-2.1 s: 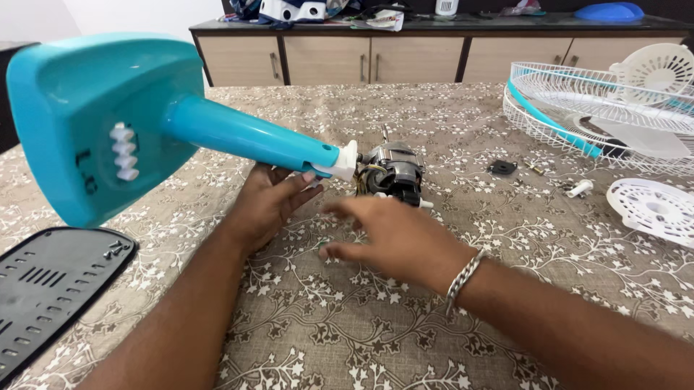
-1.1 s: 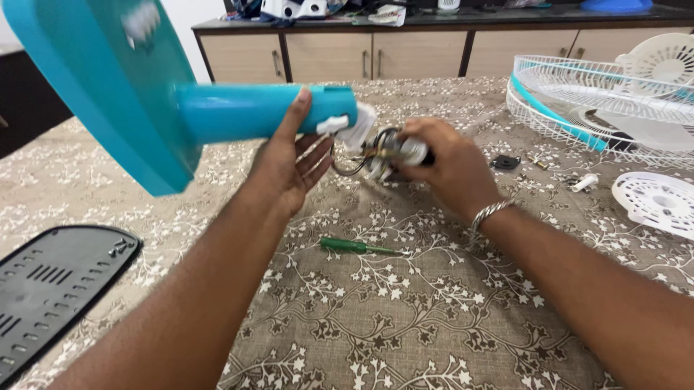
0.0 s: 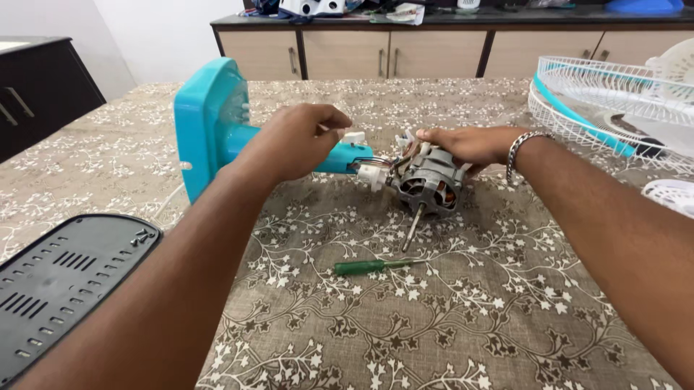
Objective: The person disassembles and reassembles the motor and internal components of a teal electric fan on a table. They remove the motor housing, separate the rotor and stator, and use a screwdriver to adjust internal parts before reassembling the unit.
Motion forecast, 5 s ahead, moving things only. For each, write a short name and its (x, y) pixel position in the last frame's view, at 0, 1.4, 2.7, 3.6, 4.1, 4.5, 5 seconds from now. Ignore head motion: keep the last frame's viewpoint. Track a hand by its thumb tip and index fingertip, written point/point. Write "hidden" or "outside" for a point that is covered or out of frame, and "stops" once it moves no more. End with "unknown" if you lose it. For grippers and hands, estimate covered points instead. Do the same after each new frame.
metal fan motor with white bracket: (429, 179) (436, 196) stops
white power cord: (168, 203) (168, 203) (179, 213) (178, 211) (173, 213) (173, 216) hidden
left hand: (342, 131)/(346, 125) (311, 144)/(313, 146) (316, 145)/(326, 131) (315, 146)/(325, 132) (315, 146)/(324, 139) stops
right hand: (425, 132)/(424, 154) (349, 145)/(341, 138) (345, 125)/(358, 110) (345, 140)/(377, 135) (350, 124)/(384, 109) (354, 156)/(360, 123) (362, 145)/(365, 127)

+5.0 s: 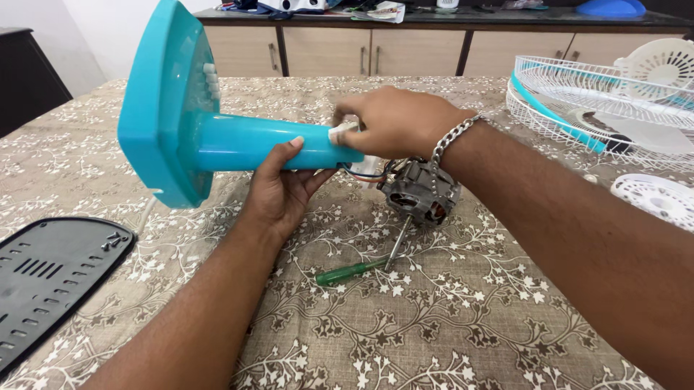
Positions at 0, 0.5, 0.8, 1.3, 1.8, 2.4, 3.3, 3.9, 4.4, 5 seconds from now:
white power cord: hidden hidden hidden hidden hidden (145, 215) (133, 196) (135, 200) (133, 202) (123, 199)
left hand: (296, 141)/(306, 137) (295, 142)/(305, 139) (294, 142)/(307, 138) (296, 141)/(305, 138) (295, 141)/(305, 136) (295, 141)/(304, 138) (285, 136)/(295, 134) (286, 140)/(297, 135) (284, 139)/(298, 139) (285, 136)/(284, 140)
right hand: (343, 140)/(347, 121) (346, 136)/(336, 119) (350, 129)/(335, 134) (348, 129)/(349, 117) (342, 142)/(350, 120) (346, 122)/(344, 119) (338, 131)/(322, 108) (331, 157)/(360, 135) (347, 146)/(329, 136) (326, 109)/(380, 141)

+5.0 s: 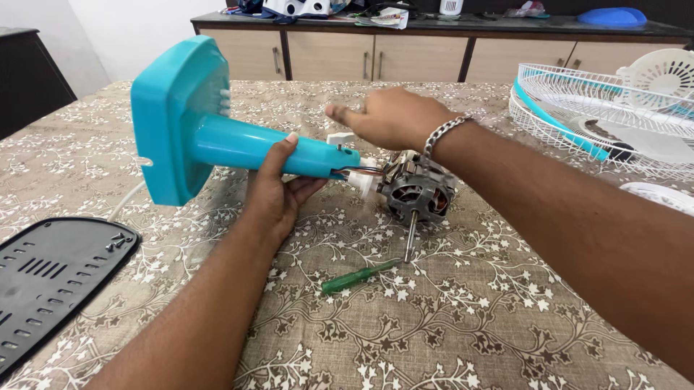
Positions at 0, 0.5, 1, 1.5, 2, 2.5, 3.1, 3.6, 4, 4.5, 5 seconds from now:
teal fan base with stand: (206, 132) (201, 128) (216, 121) (217, 120) (207, 119) (198, 128) (202, 130) (219, 142) (228, 138) (237, 135) (237, 137)
white wing knob bolt: (340, 138) (339, 142) (336, 147) (331, 148) (338, 147) hidden hidden (357, 200) (338, 204) (332, 214) (510, 98)
white power cord: (126, 200) (127, 208) hidden hidden hidden hidden hidden (156, 208) (169, 202) stops
left hand: (289, 140)/(287, 143) (299, 141)/(299, 136) (272, 132)/(299, 146) (258, 132)/(291, 144) (264, 136)/(292, 142) (277, 145)/(287, 135) (279, 146)/(292, 136) (284, 140)/(290, 143) (289, 139)/(303, 144) (294, 142)/(303, 149) (299, 144)/(300, 150)
right hand: (330, 113)/(383, 145) (330, 132)/(359, 98) (332, 156)/(328, 137) (332, 164)/(318, 135) (318, 138)/(339, 123) (339, 133)/(346, 110) (349, 137)/(336, 135) (351, 144)/(365, 129) (352, 214)/(345, 201) (343, 227)/(325, 222) (512, 112)/(517, 108)

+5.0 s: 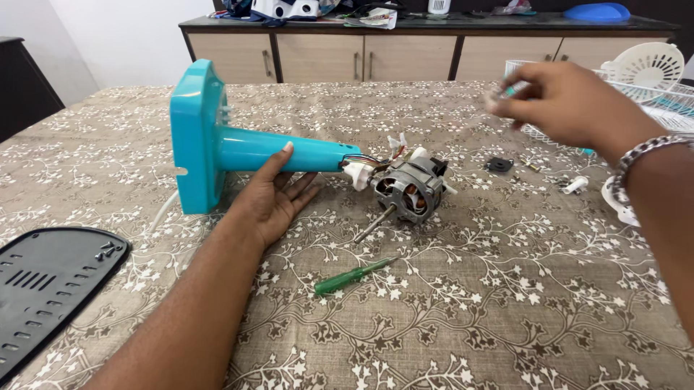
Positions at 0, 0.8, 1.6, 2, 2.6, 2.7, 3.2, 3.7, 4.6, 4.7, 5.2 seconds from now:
teal fan base with stand: (226, 144) (195, 127) (159, 144) (157, 142) (152, 143) (152, 143) (152, 143) (147, 112) (158, 102) (162, 103) (183, 130)
metal fan motor with white bracket: (410, 186) (410, 186) (393, 186) (395, 184) (397, 186) (396, 185) (391, 191) stops
white wing knob bolt: (496, 100) hidden (548, 169) stops
white power cord: (162, 213) hidden hidden hidden hidden hidden hidden (115, 155) (159, 190) (148, 194) (95, 214)
left hand: (288, 149)/(290, 155) (210, 145)/(262, 143) (221, 132)/(231, 142) (212, 135)/(259, 164) (279, 159)/(273, 162) (262, 155)/(261, 159) (199, 125)/(200, 161) (217, 121)/(157, 129) (246, 138)/(154, 144) (250, 134)/(160, 138) (235, 124)/(193, 134)
right hand: (499, 113)/(504, 109) (488, 148)/(504, 144) (379, 214)/(404, 152) (379, 209)/(406, 145) (382, 198)/(399, 164) (381, 200)/(397, 162) (394, 190)/(410, 153) (323, 171)/(344, 158) (172, 225)/(123, 156) (168, 213)/(141, 179) (64, 304)/(34, 279)

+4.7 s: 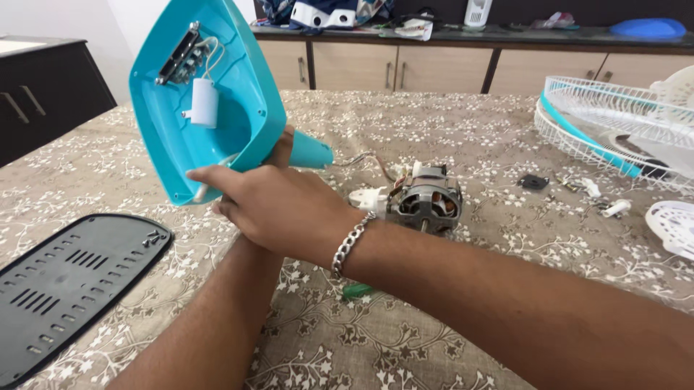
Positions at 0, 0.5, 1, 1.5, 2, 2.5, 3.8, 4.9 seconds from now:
teal fan base with stand: (215, 106) (235, 132) (253, 144) (241, 139) stops
metal fan motor with white bracket: (426, 199) (426, 199) (426, 199) (426, 199) (430, 200) (432, 200) (429, 165) (385, 125)
white power cord: (203, 190) (161, 205) (129, 219) (166, 179) (180, 187) stops
left hand: (291, 138)/(207, 139) (280, 128)/(239, 136) (279, 144)/(280, 158) (255, 134)/(274, 168) (367, 243)/(343, 195) (379, 240)/(361, 210) (382, 180)/(380, 199) (349, 166)/(349, 171)
right hand: (218, 209)/(196, 176) (131, 285)/(105, 261) (221, 273)/(202, 246) (433, 156)/(454, 142) (427, 222)/(432, 168) (432, 207)/(440, 168) (491, 160)/(468, 157) (498, 142)/(439, 171)

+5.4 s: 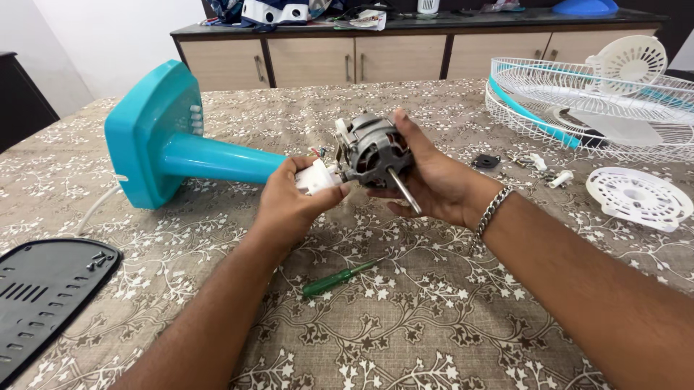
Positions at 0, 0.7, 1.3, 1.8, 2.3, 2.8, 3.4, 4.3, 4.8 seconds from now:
metal fan motor with white bracket: (374, 149) (378, 138) (365, 150) (378, 141) (369, 164) (367, 174) (356, 180) (353, 183) (360, 180)
white plastic gear shaft: hidden (396, 91) (374, 116) (390, 100) (375, 145) (369, 162) (344, 172) (349, 163) (388, 135)
left hand: (345, 190)/(316, 166) (344, 194)/(308, 137) (330, 192)/(297, 144) (340, 183)/(311, 123) (357, 186)/(341, 134) (358, 179)/(336, 131) (343, 185)/(327, 154) (340, 194)/(325, 157) (337, 192)/(327, 164)
right hand: (401, 108)/(366, 164) (387, 142)/(375, 127) (374, 204)/(364, 105) (373, 192)/(391, 115) (365, 209)/(391, 151) (357, 212)/(384, 158) (353, 219)/(375, 162) (361, 170)/(370, 168) (403, 147)/(403, 146)

